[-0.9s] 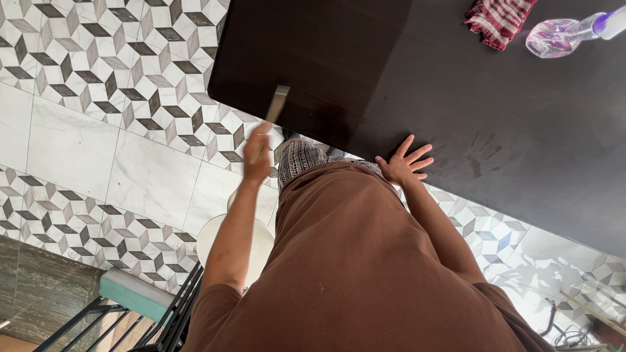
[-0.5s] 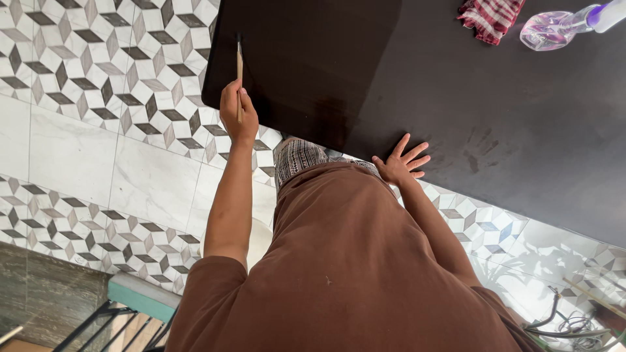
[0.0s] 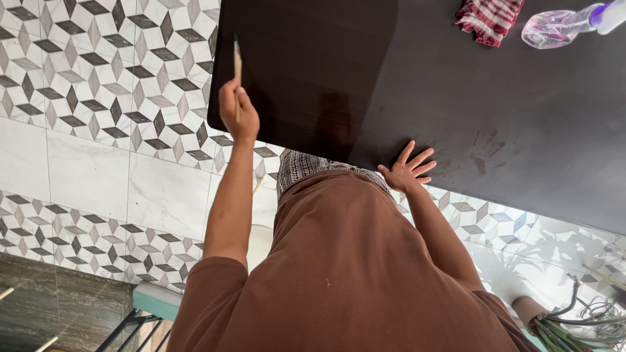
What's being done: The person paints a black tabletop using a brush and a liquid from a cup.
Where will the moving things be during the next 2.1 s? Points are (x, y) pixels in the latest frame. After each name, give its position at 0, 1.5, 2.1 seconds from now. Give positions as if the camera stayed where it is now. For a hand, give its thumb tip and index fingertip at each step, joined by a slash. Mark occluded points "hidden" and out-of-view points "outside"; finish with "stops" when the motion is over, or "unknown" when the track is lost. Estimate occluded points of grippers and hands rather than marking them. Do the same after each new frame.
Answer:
wooden-handled paintbrush: (238, 73) (262, 28) (229, 14)
left hand: (246, 86)/(245, 81) (264, 42)/(262, 31) (234, 30)/(231, 19)

